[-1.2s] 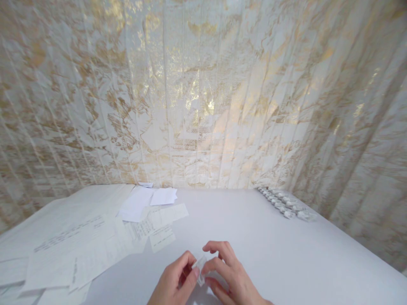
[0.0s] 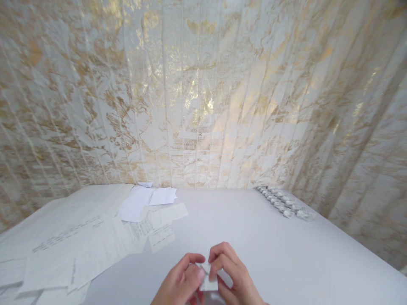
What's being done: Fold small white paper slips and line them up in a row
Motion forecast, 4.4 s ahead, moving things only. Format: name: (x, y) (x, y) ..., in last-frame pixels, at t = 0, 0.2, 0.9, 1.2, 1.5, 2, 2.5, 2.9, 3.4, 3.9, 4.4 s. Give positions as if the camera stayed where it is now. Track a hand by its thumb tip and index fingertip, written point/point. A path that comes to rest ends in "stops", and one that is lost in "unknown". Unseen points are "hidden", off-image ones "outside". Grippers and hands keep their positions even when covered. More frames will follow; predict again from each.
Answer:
small folded white paper slip: (208, 279) (206, 276) (201, 283) (205, 279) (203, 279) (205, 273) (206, 273) (205, 270) (202, 279) (203, 280) (202, 276)
left hand: (201, 265)/(205, 265) (206, 273)/(205, 269) (205, 270)/(199, 277) (208, 279)/(204, 275) (207, 272)/(200, 285) (209, 271)/(203, 282) (207, 272)/(199, 283) (202, 266)/(198, 283) (190, 274)/(196, 277) (196, 283)/(198, 284) (192, 274)/(195, 279)
right hand: (217, 274)/(212, 282) (217, 273)/(210, 282) (206, 281)/(205, 283) (206, 267)/(210, 274) (205, 268)/(209, 278) (209, 263)/(211, 271) (208, 266)/(211, 270) (206, 266)/(212, 276) (208, 268)/(200, 278) (207, 277)/(205, 282) (212, 270)/(209, 275)

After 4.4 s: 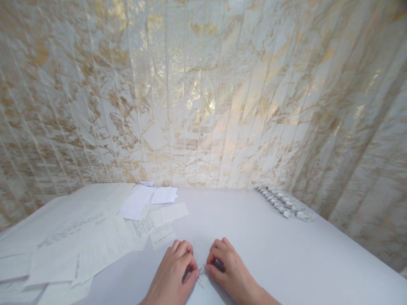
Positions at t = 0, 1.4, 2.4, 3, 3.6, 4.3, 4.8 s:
small folded white paper slip: (202, 274) (203, 263) (203, 269) (204, 267) (202, 264) (204, 259) (208, 260)
left hand: (192, 272)/(195, 277) (195, 267)/(198, 266) (193, 268)/(196, 274) (192, 271)/(198, 266) (198, 266)/(201, 268) (204, 258)/(211, 261) (208, 264)/(210, 256)
right hand: (212, 269)/(209, 274) (211, 275)/(207, 265) (210, 264)/(208, 267) (216, 271)/(203, 265) (212, 268)/(202, 267) (200, 265)/(205, 259) (206, 260)/(206, 259)

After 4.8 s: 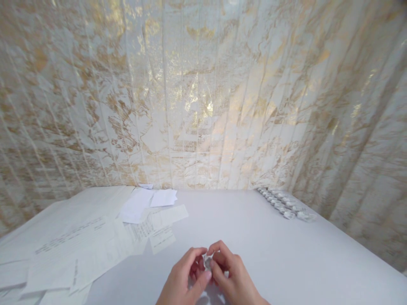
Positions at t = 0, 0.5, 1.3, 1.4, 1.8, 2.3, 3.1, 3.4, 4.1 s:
small folded white paper slip: (208, 263) (206, 267) (206, 268) (205, 269) (210, 268) (206, 261) (204, 270) (204, 267) (201, 264)
left hand: (208, 267)/(210, 259) (206, 267)/(206, 253) (210, 270)/(198, 282) (210, 270)/(198, 283) (205, 278)/(205, 271) (199, 263)/(200, 266) (203, 263)/(196, 263) (200, 261)/(194, 268) (201, 252)/(198, 272)
right hand: (207, 263)/(206, 262) (212, 266)/(203, 272) (207, 263)/(213, 269) (207, 264)/(212, 269) (209, 256)/(211, 263) (206, 264)/(208, 263) (206, 267)/(208, 258) (204, 267)/(212, 278) (215, 274)/(204, 270)

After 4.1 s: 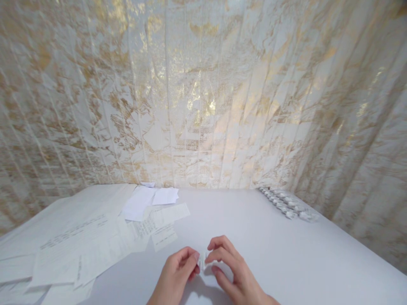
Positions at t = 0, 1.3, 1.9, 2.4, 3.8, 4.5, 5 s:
small folded white paper slip: (202, 262) (207, 267) (209, 269) (208, 263) stops
left hand: (203, 250)/(200, 270) (207, 257)/(204, 277) (210, 265)/(205, 275) (210, 263)/(204, 273) (207, 258)/(203, 268) (206, 263)/(204, 273) (206, 262)/(205, 262)
right hand: (216, 272)/(206, 269) (210, 265)/(212, 274) (210, 264)/(212, 262) (214, 261)/(212, 257) (212, 261)/(212, 264) (209, 262)/(208, 265) (209, 260)/(212, 270)

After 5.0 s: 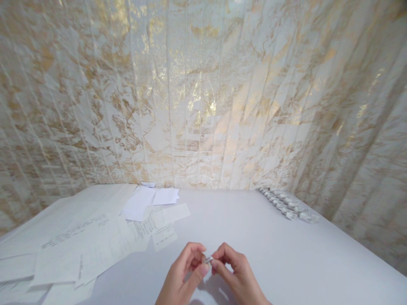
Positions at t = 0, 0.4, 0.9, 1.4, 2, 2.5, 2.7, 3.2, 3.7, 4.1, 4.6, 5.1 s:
left hand: (206, 261)/(205, 261) (206, 263)/(202, 266) (205, 270)/(206, 271) (205, 263)/(202, 271) (201, 255)/(199, 264) (207, 259)/(205, 276) (206, 260)/(205, 278) (202, 255)/(207, 268) (201, 256)/(205, 258) (197, 272)/(199, 262) (201, 269)/(198, 264) (196, 276)/(199, 264)
right hand: (209, 259)/(212, 270) (212, 261)/(213, 264) (212, 266)/(209, 266) (208, 262)/(208, 270) (202, 269)/(207, 273) (205, 265)/(211, 279) (207, 266)/(212, 281) (210, 261)/(210, 270) (210, 258)/(202, 259) (213, 264)/(202, 253) (214, 271)/(201, 258) (218, 273)/(202, 252)

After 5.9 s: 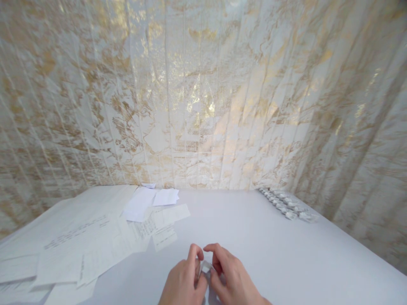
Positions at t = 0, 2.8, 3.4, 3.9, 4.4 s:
small folded white paper slip: (205, 267) (294, 221) stops
right hand: (217, 275)/(203, 256) (298, 218)/(297, 221) (299, 218)/(300, 223) (290, 215)/(287, 215) (227, 250)/(215, 249)

